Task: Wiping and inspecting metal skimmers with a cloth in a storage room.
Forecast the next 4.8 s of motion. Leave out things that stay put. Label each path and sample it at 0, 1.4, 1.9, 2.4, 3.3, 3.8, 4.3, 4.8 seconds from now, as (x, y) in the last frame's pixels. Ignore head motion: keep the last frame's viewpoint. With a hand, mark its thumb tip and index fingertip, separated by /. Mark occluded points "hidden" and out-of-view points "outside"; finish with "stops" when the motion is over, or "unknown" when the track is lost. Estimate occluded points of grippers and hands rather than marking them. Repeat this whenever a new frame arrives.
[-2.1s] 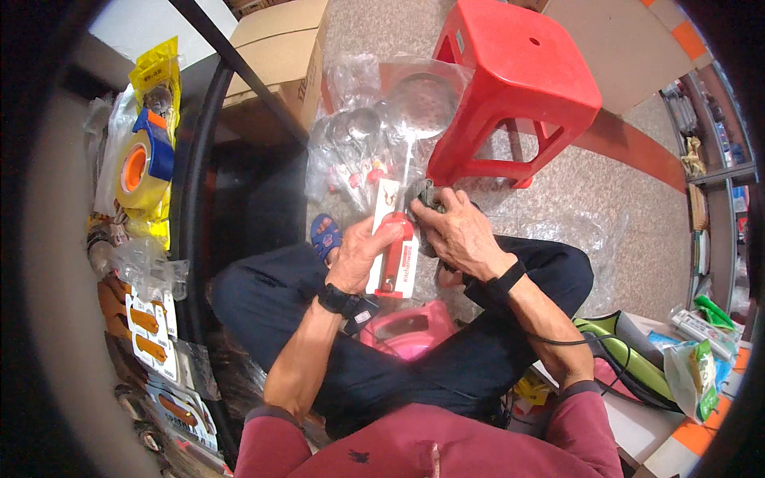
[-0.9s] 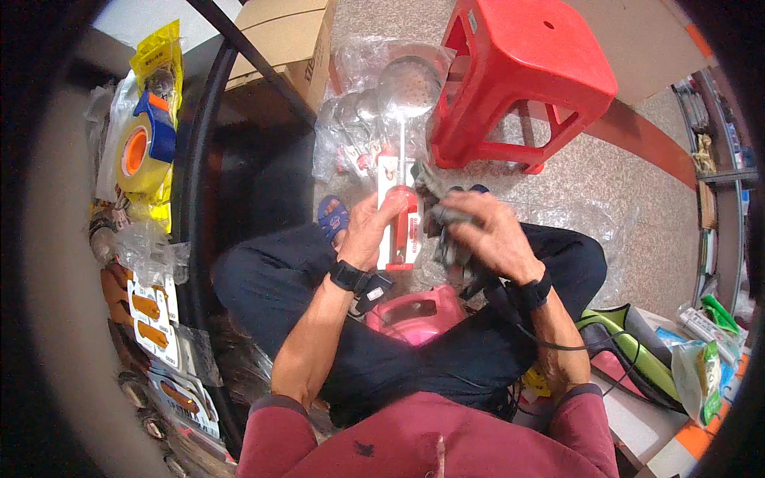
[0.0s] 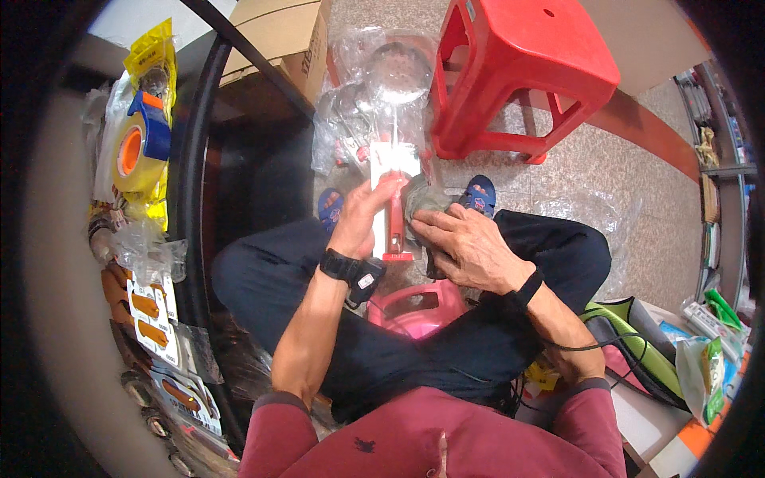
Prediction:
red-handled metal skimmer in plastic wrap: (396, 152) (378, 149) (381, 153) (399, 169) (383, 158) (406, 169) (394, 170) (407, 171)
dark grey-green cloth: (428, 213) (430, 249) (425, 222) (432, 224) (426, 241) (426, 236) (431, 231) (423, 237)
left hand: (391, 184)/(401, 176) (383, 183)/(392, 172) (394, 187)/(398, 175) (400, 200)/(405, 193) (385, 186)/(393, 178) (406, 205)/(410, 192) (399, 201)/(404, 191) (409, 209)/(411, 195)
right hand: (442, 253)/(419, 220) (455, 262)/(437, 241) (422, 250)/(422, 226) (426, 245)/(417, 224) (429, 267)/(422, 241) (419, 233)/(429, 217) (430, 215)/(441, 200) (419, 234)/(427, 221)

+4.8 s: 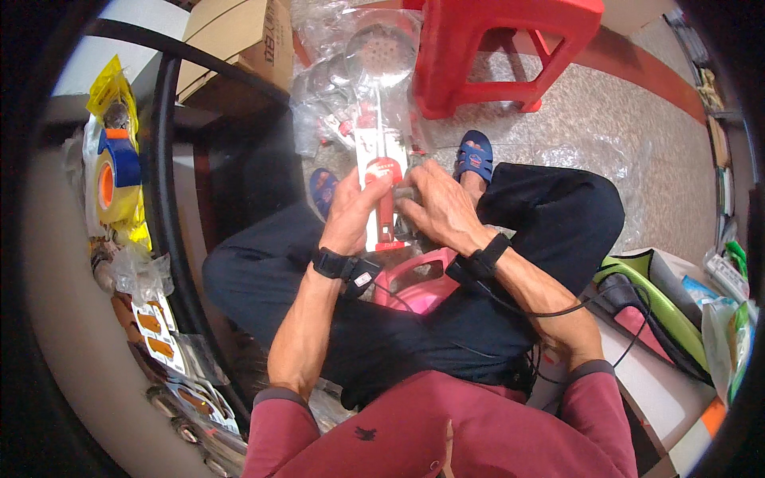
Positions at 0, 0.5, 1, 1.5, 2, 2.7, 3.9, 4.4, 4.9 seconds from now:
red-handled metal skimmer in plastic wrap: (381, 139) (366, 132) (377, 137) (389, 144) (370, 138) (373, 139) (384, 138) (388, 141) (370, 138)
dark grey-green cloth: (411, 206) (422, 193) (419, 188) (418, 178) (417, 199) (422, 224) (413, 211) (411, 213) (422, 199)
left hand: (389, 178)/(391, 163) (375, 168)/(381, 156) (379, 179)/(387, 164) (389, 187)/(395, 176) (374, 171)/(385, 161) (378, 173)/(385, 162) (389, 177)/(396, 165) (391, 181)/(395, 168) (375, 173)/(381, 163)
right hand: (407, 203)/(414, 187) (423, 171)/(436, 161) (409, 184)/(409, 167) (409, 171)/(411, 160) (408, 198)/(408, 181) (425, 227)/(416, 208) (407, 199)/(416, 182) (404, 191)/(414, 180) (420, 184)/(428, 170)

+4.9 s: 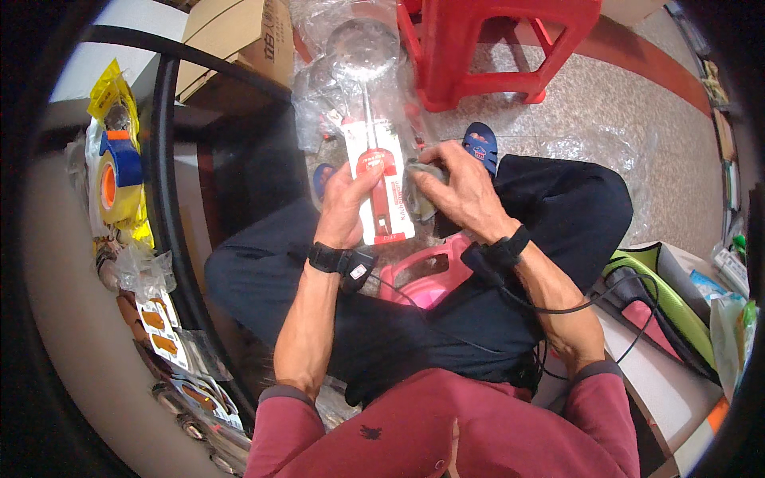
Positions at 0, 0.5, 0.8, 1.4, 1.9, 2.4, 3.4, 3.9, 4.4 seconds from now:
red-handled metal skimmer in plastic wrap: (371, 131) (372, 131) (371, 132) (397, 135) (365, 122) (329, 120) (329, 127) (321, 131) (330, 126)
dark grey-green cloth: (424, 191) (421, 196) (429, 177) (426, 172) (418, 193) (423, 207) (412, 213) (407, 220) (413, 211)
left hand: (376, 166)/(383, 156) (380, 168)/(386, 156) (379, 168)/(389, 156) (391, 180)/(397, 164) (374, 155)/(381, 144) (353, 135)/(359, 126) (352, 136)/(358, 124) (346, 138)/(348, 126) (352, 138)/(359, 125)
right hand: (421, 176)/(430, 162) (415, 175)/(422, 160) (428, 149)/(435, 139) (414, 156)/(418, 152) (409, 181)/(414, 174) (427, 182)/(431, 181) (427, 180)/(415, 180) (424, 197)/(411, 189) (422, 184)/(413, 175)

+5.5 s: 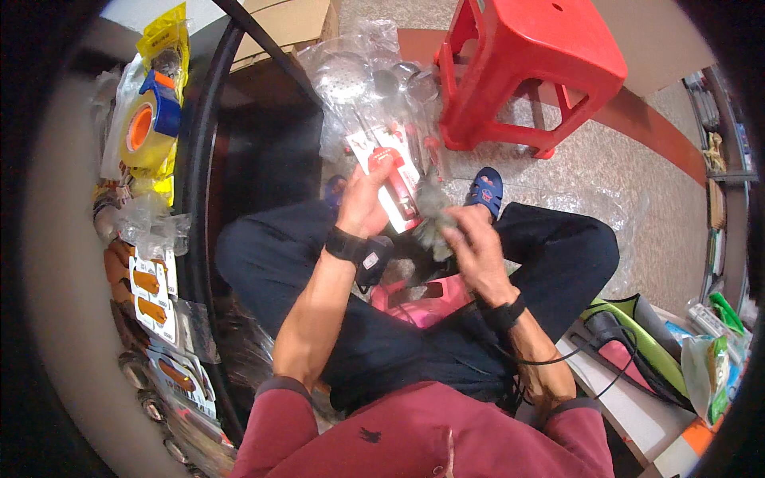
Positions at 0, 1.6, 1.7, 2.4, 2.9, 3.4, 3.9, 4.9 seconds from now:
red-handled metal skimmer in plastic wrap: (372, 137) (401, 145) (404, 147) (431, 166) (450, 177) (405, 137) (383, 126) (426, 136)
dark grey-green cloth: (434, 222) (459, 209) (459, 208) (456, 203) (456, 192) (490, 206) (587, 64) (549, 25)
left hand: (387, 156)/(392, 148) (415, 185)/(419, 165) (418, 187)/(422, 165) (428, 229)/(434, 196) (435, 246)/(442, 212) (409, 210)/(412, 172) (385, 194)/(389, 158) (413, 216)/(422, 175)
right hand: (446, 232)/(446, 215) (473, 200)/(475, 180) (474, 199)/(476, 181) (457, 194)/(457, 176) (457, 179)/(457, 163) (500, 171)/(490, 173) (658, 18)/(638, 7) (457, 129)/(437, 133)

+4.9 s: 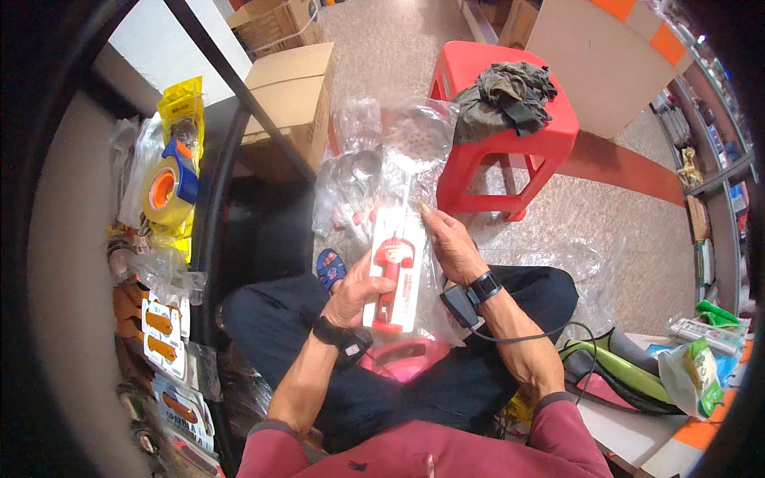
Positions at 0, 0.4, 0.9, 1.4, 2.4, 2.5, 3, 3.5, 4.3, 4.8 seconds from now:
red-handled metal skimmer in plastic wrap: (403, 215) (400, 223) (399, 224) (408, 212) (405, 209) (404, 209) (391, 217) (381, 223) (373, 217) (381, 210)
left hand: (392, 282)/(401, 248) (393, 277)/(402, 246) (393, 276)/(401, 249) (360, 261)/(356, 250) (384, 281)/(382, 274) (380, 277)/(382, 274) (380, 271)/(389, 269) (370, 266)/(377, 267) (372, 261)/(379, 256) (373, 258)/(383, 252)
right hand: (428, 207)/(413, 211) (414, 228)/(407, 221) (408, 237)/(402, 226) (419, 226)/(414, 207) (415, 218)/(411, 211) (414, 219)/(409, 211) (405, 225)/(399, 217) (421, 251)/(425, 253) (448, 225)/(441, 239) (424, 243)/(409, 243)

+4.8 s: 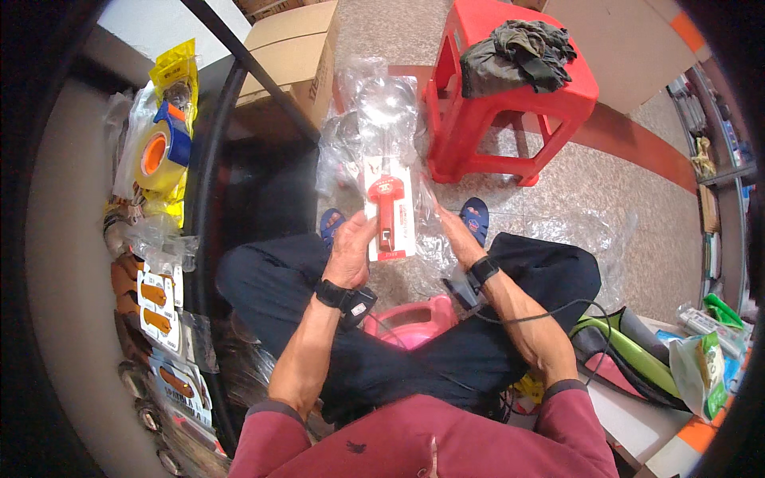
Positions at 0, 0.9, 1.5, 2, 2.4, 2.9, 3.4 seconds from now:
red-handled metal skimmer in plastic wrap: (386, 166) (390, 171) (406, 179) (406, 183) (409, 171) stops
left hand: (376, 217)/(387, 210) (383, 223)/(391, 221) (393, 232)/(401, 231) (392, 234)/(398, 234) (398, 235)/(401, 228) (399, 236)/(404, 225) (391, 228)/(392, 229)
right hand: (432, 201)/(415, 202) (437, 210)/(425, 203) (404, 216)/(400, 205) (399, 223)/(405, 205) (398, 222)/(410, 201) (400, 220)/(408, 196) (406, 214)/(413, 194)

